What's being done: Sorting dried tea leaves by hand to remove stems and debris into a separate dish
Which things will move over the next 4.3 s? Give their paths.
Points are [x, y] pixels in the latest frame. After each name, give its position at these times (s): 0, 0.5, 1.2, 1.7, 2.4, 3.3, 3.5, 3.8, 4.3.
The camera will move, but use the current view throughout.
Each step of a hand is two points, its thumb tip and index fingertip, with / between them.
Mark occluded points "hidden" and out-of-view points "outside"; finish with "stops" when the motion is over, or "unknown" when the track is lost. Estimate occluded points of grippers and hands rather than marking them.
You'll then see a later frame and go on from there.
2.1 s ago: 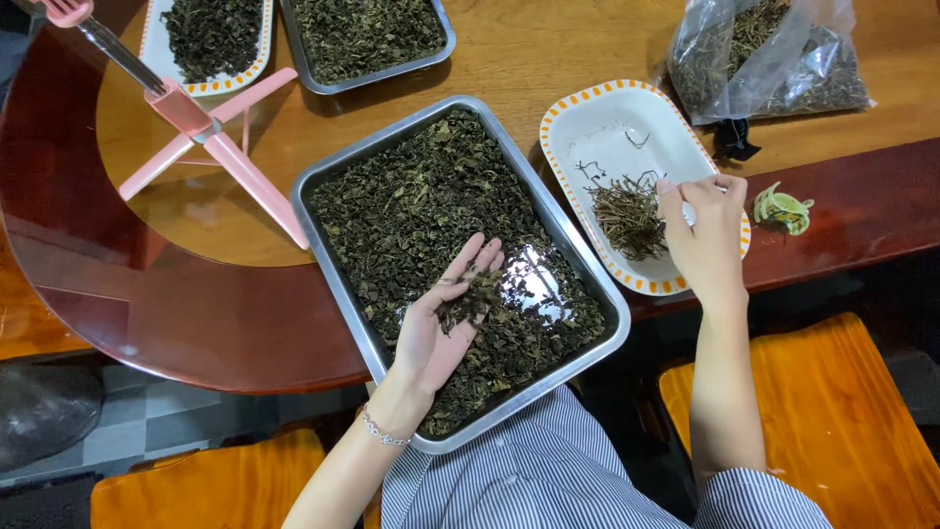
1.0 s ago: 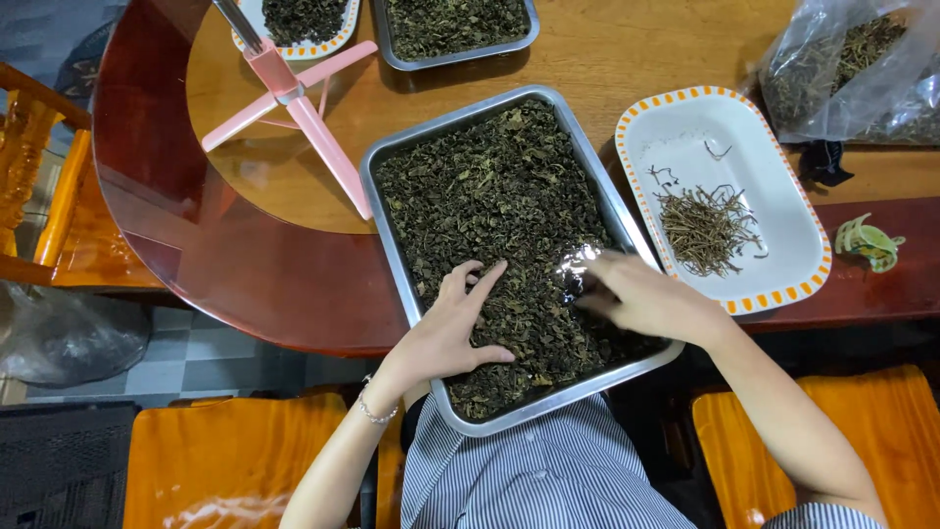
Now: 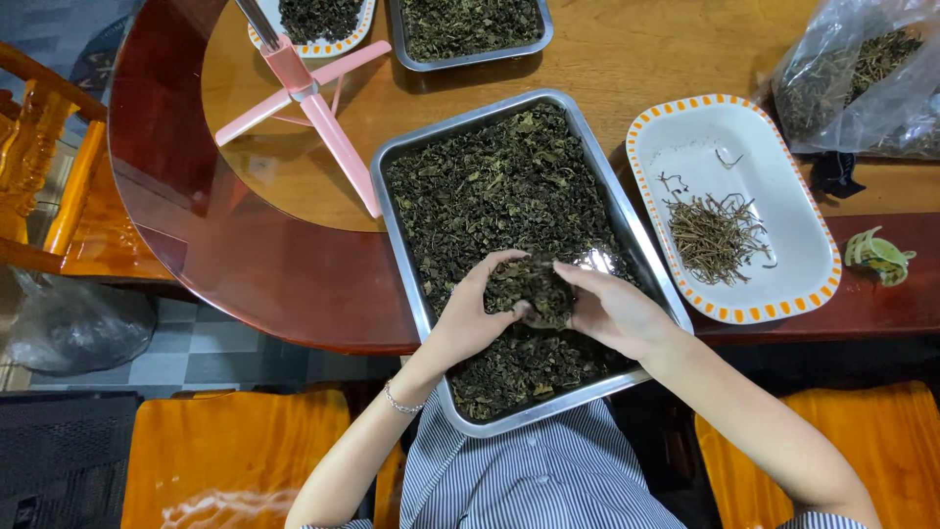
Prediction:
handful of dried tea leaves: [529, 289] [536, 283] [530, 276] [536, 286] [534, 284] [505, 302] stops
left hand: [525, 306]/[528, 253] [538, 294]/[544, 248] [510, 276]/[523, 240] [495, 256]/[534, 254] [507, 282]/[535, 250] [526, 303]/[543, 265] [529, 303]/[543, 265] [531, 305]/[543, 266] [514, 294]/[541, 262]
right hand: [548, 261]/[533, 265] [559, 249]/[555, 257] [581, 250]/[555, 245] [597, 253]/[565, 247] [608, 252]/[585, 234] [533, 289]/[533, 282] [533, 288]/[535, 285] [540, 286]/[541, 283] [664, 244]/[665, 242]

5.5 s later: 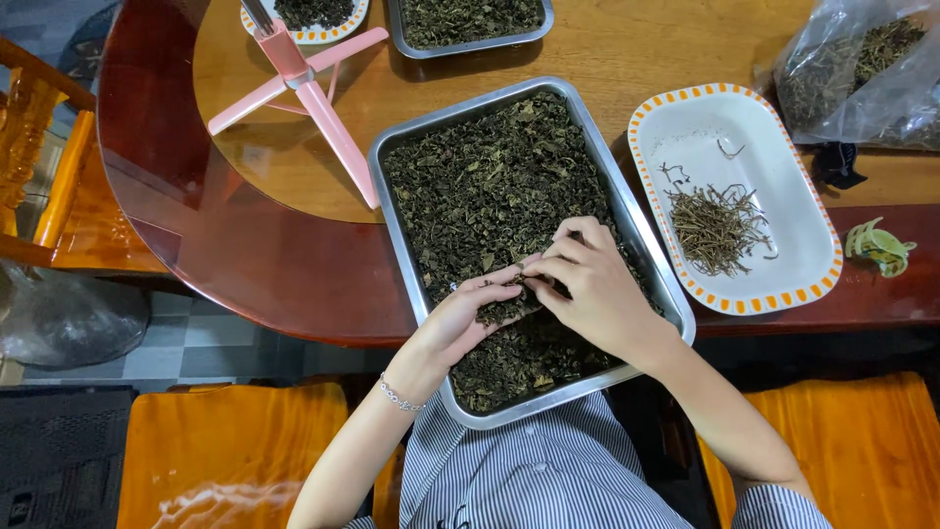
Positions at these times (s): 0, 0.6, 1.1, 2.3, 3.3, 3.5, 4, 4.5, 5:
handful of dried tea leaves: hidden hidden hidden [538, 306] [533, 261] [535, 262] stops
left hand: [523, 283]/[532, 262] [526, 290]/[540, 270] [537, 287]/[549, 273] [518, 340]/[525, 268] [505, 281]/[504, 255] [504, 280]/[493, 251] [505, 274]/[491, 258] [511, 281]/[507, 263] [524, 295]/[522, 256]
right hand: [532, 280]/[528, 273] [542, 277]/[541, 273] [552, 273]/[554, 270] [558, 346]/[540, 266] [577, 268]/[553, 231] [576, 267]/[552, 228] [577, 241]/[548, 230] [579, 239]/[554, 237] [561, 244]/[544, 233]

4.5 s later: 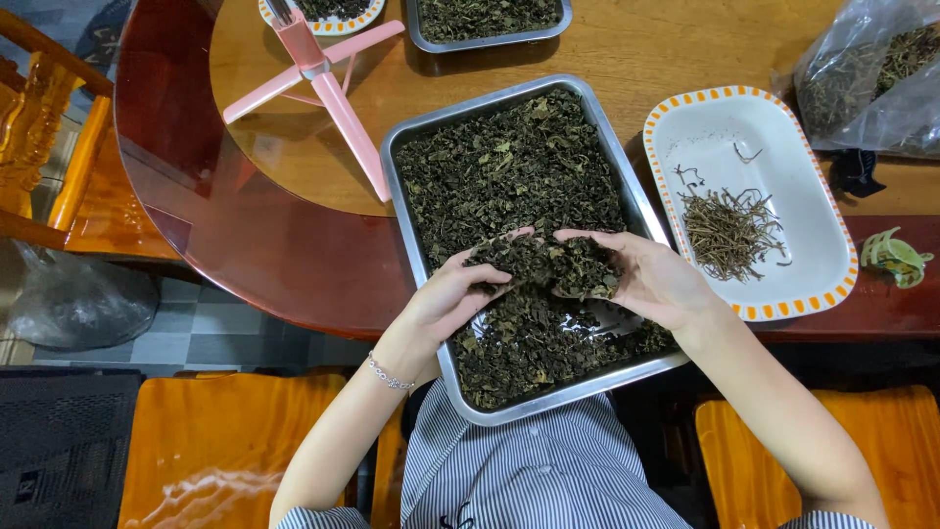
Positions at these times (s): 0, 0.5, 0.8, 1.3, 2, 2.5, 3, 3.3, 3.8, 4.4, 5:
handful of dried tea leaves: hidden hidden hidden hidden hidden hidden [535, 236] [532, 256] [569, 277] [557, 261] [551, 262]
left hand: [518, 274]/[515, 257] [531, 289]/[530, 251] [533, 283]/[532, 246] [546, 293]/[553, 237] [503, 244]/[502, 189] [503, 252]/[490, 182] [550, 221]/[520, 190] [543, 231]/[502, 201] [547, 282]/[548, 235] [510, 242]/[527, 208] [504, 238]/[529, 213]
right hand: [588, 235]/[563, 232] [571, 239]/[554, 228] [572, 237]/[556, 228] [590, 259]/[562, 240] [625, 260]/[609, 210] [605, 227]/[611, 184] [551, 181]/[536, 175] [545, 194]/[526, 203] [601, 213]/[583, 217] [558, 304]/[585, 237] [597, 243]/[598, 227]

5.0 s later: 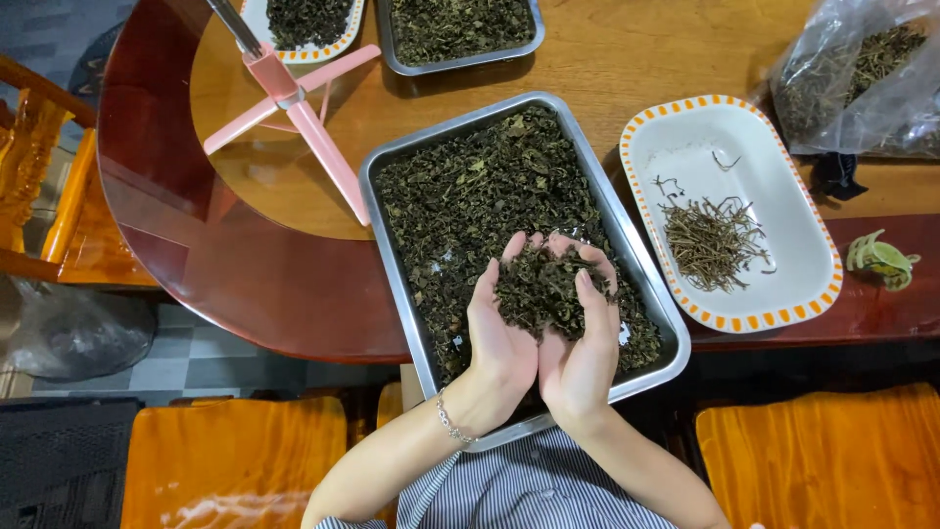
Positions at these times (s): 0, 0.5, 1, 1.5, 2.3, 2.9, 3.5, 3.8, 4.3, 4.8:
handful of dried tea leaves: [542, 291] [528, 286] [526, 280] stops
right hand: [586, 273]/[587, 256] [547, 276]/[553, 241] [513, 322]/[514, 308] [519, 314]/[518, 311] [542, 295]/[543, 297] [580, 283]/[579, 282] [602, 271]/[599, 266] [701, 225]/[719, 238] [524, 314]/[517, 313] [522, 316]/[513, 313]

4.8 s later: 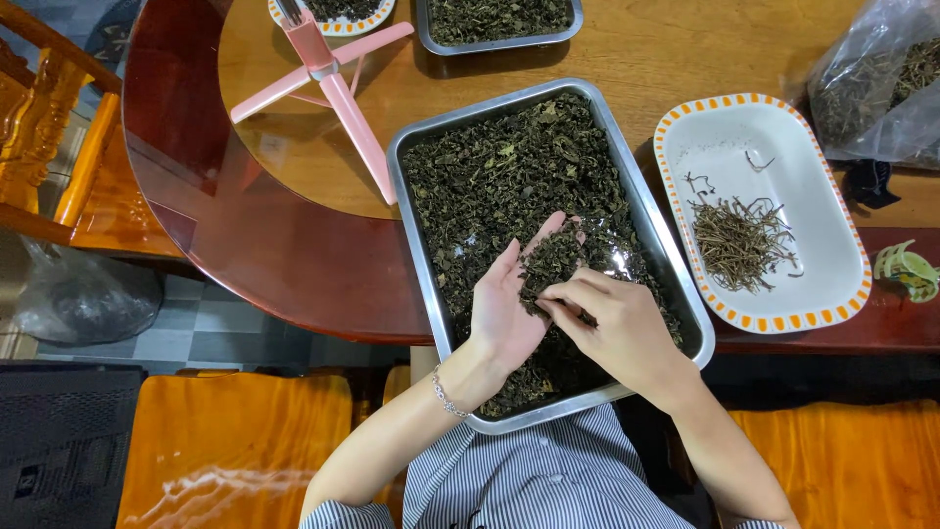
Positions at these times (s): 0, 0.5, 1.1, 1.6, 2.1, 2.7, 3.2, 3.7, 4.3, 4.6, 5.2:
handful of dried tea leaves: [551, 264] [550, 265] [555, 265] [561, 270] [559, 272] [557, 274] [558, 271] [564, 274] [572, 276] [566, 275] [557, 274]
left hand: [514, 242]/[557, 218] [512, 239]/[556, 215] [554, 287]/[564, 215] [564, 262]/[574, 217] [542, 249]/[575, 221] [529, 250]/[569, 225] [534, 247]/[574, 224] [542, 246]/[580, 219] [576, 265]/[589, 221] [563, 265]/[586, 219] [536, 249]/[575, 213]
right hand: [548, 301]/[539, 297] [547, 305]/[548, 300] [621, 291]/[623, 282] [745, 237]/[750, 231] [569, 294]/[560, 280] [557, 288]/[554, 277] [553, 287]/[554, 285] [799, 229]/[819, 213] [608, 280]/[600, 275] [604, 275]/[601, 268] [600, 277]/[598, 274]

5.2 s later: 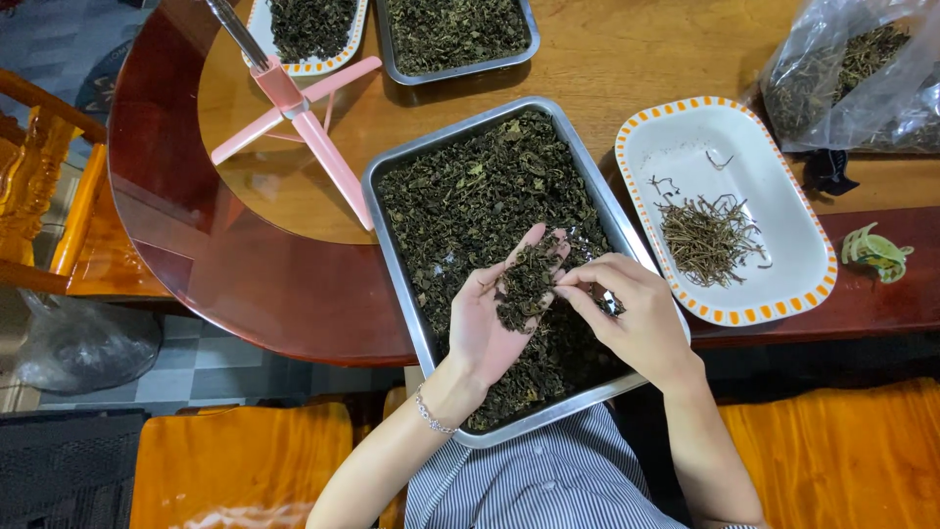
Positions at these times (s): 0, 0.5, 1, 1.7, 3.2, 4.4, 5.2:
right hand: [565, 285]/[562, 283] [548, 284]/[545, 278] [529, 284]/[528, 282] [527, 285]/[531, 287] [543, 295]/[539, 284] [561, 280]/[557, 271] [653, 250]/[653, 248]

